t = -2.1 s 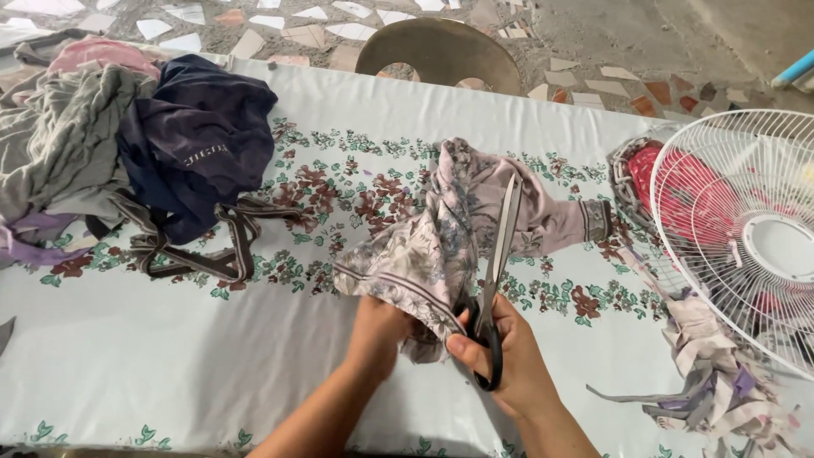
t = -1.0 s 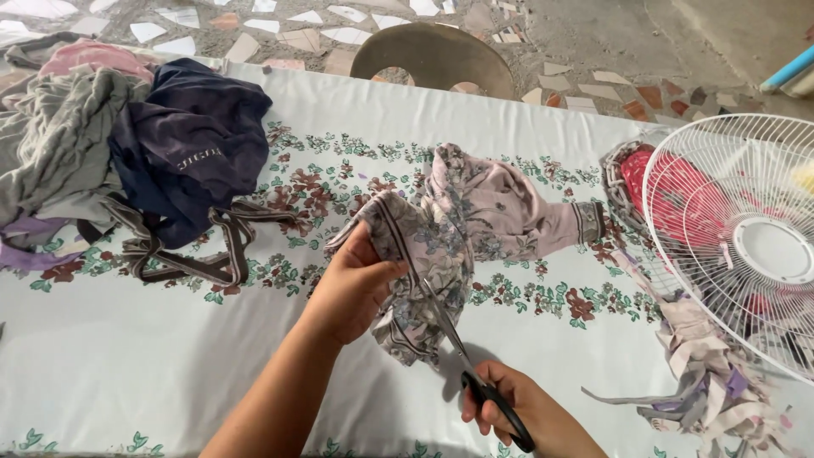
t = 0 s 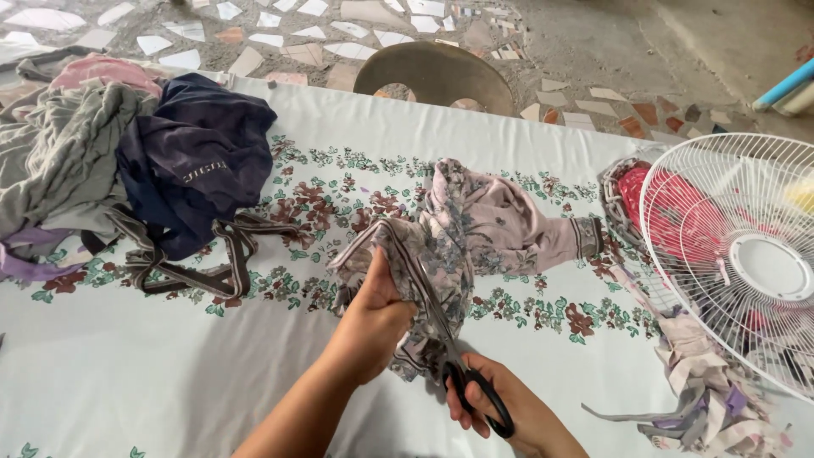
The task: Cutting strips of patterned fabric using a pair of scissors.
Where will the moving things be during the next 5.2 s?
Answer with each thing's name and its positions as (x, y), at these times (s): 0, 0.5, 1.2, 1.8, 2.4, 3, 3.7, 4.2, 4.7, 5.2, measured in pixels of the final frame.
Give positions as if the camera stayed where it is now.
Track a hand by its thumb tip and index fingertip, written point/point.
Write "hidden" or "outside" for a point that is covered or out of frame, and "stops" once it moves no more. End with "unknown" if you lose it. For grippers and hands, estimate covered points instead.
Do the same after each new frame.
black-handled scissors: (452, 352) (449, 347) (466, 373) (463, 375) (460, 370) (465, 376) (457, 372) (459, 370) (465, 366) (462, 363)
left hand: (414, 313)/(399, 241) (418, 321)/(404, 239) (419, 311)/(414, 293) (430, 355)/(423, 327) (413, 325)/(412, 310) (399, 309)/(401, 309) (373, 269)/(397, 258) (401, 312)/(398, 290) (409, 309)/(400, 292) (421, 325)/(416, 279)
right hand: (473, 381)/(452, 387) (463, 378)/(458, 389) (481, 425)/(479, 408) (505, 411)/(440, 383) (484, 410)/(471, 417) (488, 421)/(467, 418) (477, 419)/(472, 418) (467, 408)/(476, 402) (477, 402)/(485, 397) (495, 397)/(468, 401)

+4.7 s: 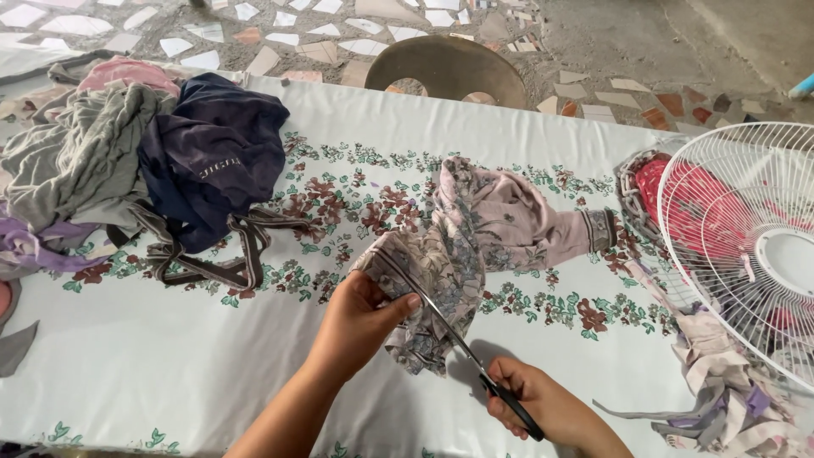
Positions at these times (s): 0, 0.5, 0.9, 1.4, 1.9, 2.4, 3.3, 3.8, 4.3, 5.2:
black-handled scissors: (473, 361) (468, 358) (460, 347) (460, 347) (464, 342) (458, 346) (460, 348) (462, 351) (455, 359) (452, 362)
floral fabric strip with striped edge: hidden hidden hidden hidden hidden hidden (402, 256) (399, 263) (374, 264) (380, 260)
left hand: (415, 304)/(406, 286) (426, 319)/(422, 274) (427, 318)/(422, 261) (434, 330)/(430, 288) (432, 339)/(423, 308) (395, 262)/(405, 254) (434, 310)/(420, 247) (437, 326)/(425, 289) (417, 333)/(373, 236) (383, 274)/(390, 246)
right hand: (484, 397)/(493, 393) (500, 391)/(475, 396) (488, 376)/(462, 386) (494, 375)/(468, 394) (489, 363)/(470, 376) (474, 383)/(478, 387) (477, 377)/(463, 386) (492, 376)/(455, 390) (492, 383)/(464, 411) (482, 397)/(458, 414)

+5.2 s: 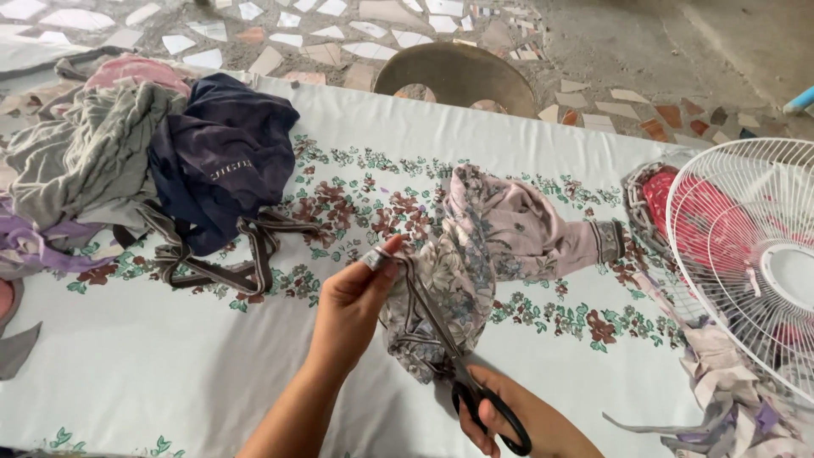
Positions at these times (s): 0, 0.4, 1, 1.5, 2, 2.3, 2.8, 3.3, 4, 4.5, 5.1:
black-handled scissors: (459, 365) (457, 364) (457, 355) (489, 329) (615, 325) (780, 317) (806, 354) (619, 296) (707, 277) (714, 283) (773, 302)
floral fabric strip with striped edge: (388, 261) (384, 257) (403, 270) (421, 283) (471, 321) (491, 272) (471, 305) (465, 308) (459, 270) (452, 266) (439, 282)
left hand: (391, 275)/(398, 247) (400, 290)/(375, 220) (425, 313)/(398, 235) (438, 315)/(433, 261) (397, 304)/(397, 258) (262, 238)/(276, 212) (164, 232)/(185, 247) (358, 307)/(356, 272) (247, 248)/(250, 241) (226, 242)/(226, 242) (130, 222)/(127, 227)
right hand: (490, 401)/(464, 417) (485, 398)/(461, 408) (489, 385)/(450, 397) (501, 362)/(471, 372) (588, 373)/(556, 312) (761, 315)/(760, 325) (805, 331)/(802, 331) (588, 305)/(620, 301) (656, 298)/(690, 294) (675, 302)/(703, 294) (723, 300)/(734, 300)

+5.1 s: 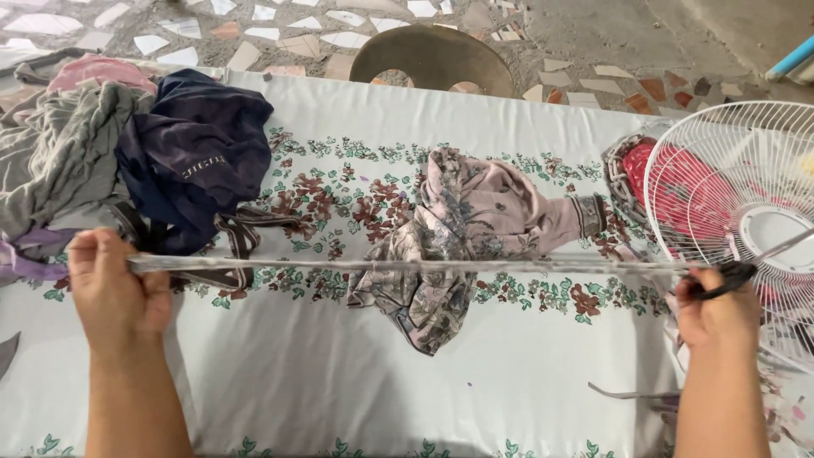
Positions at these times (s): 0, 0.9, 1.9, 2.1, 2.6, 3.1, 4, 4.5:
black-handled scissors: (750, 265) (733, 236) (563, 219) (530, 222) (562, 223) (663, 231) (633, 227) (731, 225)
pink floral garment: (458, 237) (458, 237) (458, 237) (458, 237) (465, 236) (485, 235) (478, 233) (507, 204)
floral fabric strip with striped edge: (413, 266) (398, 249) (205, 203) (243, 214) (225, 218) stops
left hand: (98, 229)/(96, 235) (87, 234)/(67, 251) (288, 225)/(236, 173) (384, 316)/(386, 294) (402, 306)/(391, 271) (292, 194)/(320, 197) (365, 200)/(362, 202) (362, 184)/(363, 193)
right hand: (703, 267)/(713, 266) (687, 259)/(729, 253) (532, 246)/(564, 240) (521, 263)/(545, 248) (536, 249)/(564, 246) (624, 240)/(654, 253) (600, 240)/(632, 248) (688, 227)/(710, 223)

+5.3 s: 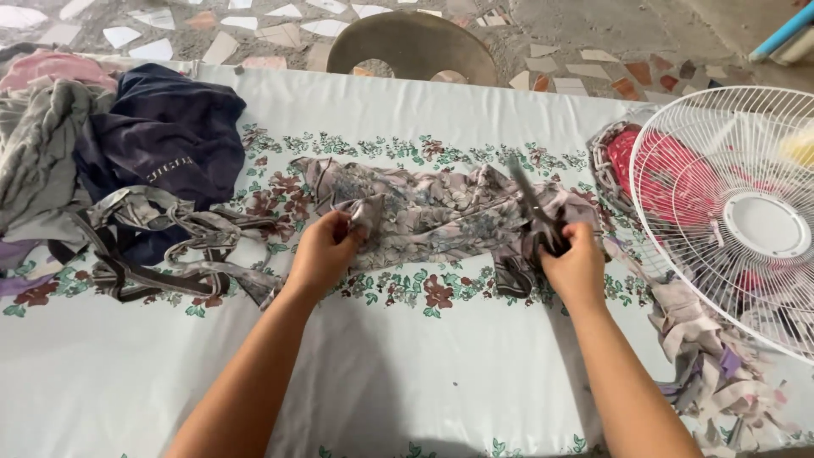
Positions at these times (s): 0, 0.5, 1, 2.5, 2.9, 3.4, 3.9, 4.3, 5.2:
black-handled scissors: (537, 211) (640, 150) hidden (584, 242) (495, 314) (512, 305) (523, 291) (474, 370) (458, 368)
pink floral garment: (445, 216) (456, 225) (513, 37) (480, 204) (482, 203) (478, 197) (480, 199) (485, 185) (480, 188)
left hand: (361, 231)/(359, 227) (335, 145)/(331, 147) outside (400, 246)/(387, 228) (426, 298)/(412, 300) (443, 306)/(442, 304) (454, 299)/(461, 284) (443, 268)/(438, 229) (427, 283)/(425, 252)
right hand: (539, 247)/(562, 237) (614, 151)/(609, 148) outside (582, 278)/(604, 274) (478, 354)/(478, 340) (468, 335)/(473, 328) (475, 314)/(487, 301) (512, 411)/(457, 416) (461, 396)/(450, 413)

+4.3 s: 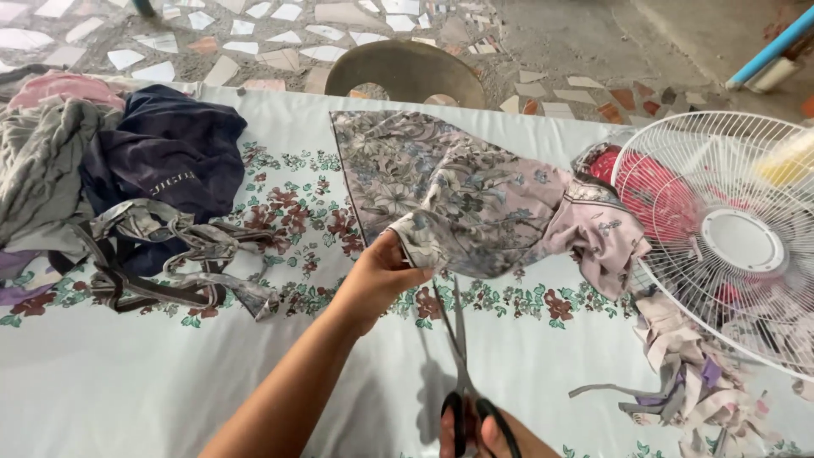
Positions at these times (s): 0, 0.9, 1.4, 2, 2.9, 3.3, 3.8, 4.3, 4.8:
black-handled scissors: (463, 375) (448, 375) (447, 374) (463, 399) (558, 260) (553, 265) (508, 251) (494, 382) (461, 372)
left hand: (433, 276)/(429, 239) (418, 290)/(417, 261) (431, 326)/(425, 269) (405, 301)/(408, 278) (430, 236)/(440, 240) (409, 221)/(407, 218) (401, 267)/(410, 268) (410, 227)/(437, 226) (414, 228)/(442, 241)
right hand: (499, 413)/(446, 422) (451, 402)/(440, 420) (462, 400)/(433, 418) (495, 445)/(464, 440) (498, 284)/(516, 279) (496, 289)/(512, 280) (486, 275)/(497, 277) (520, 431)/(487, 417) (477, 413)/(450, 421)

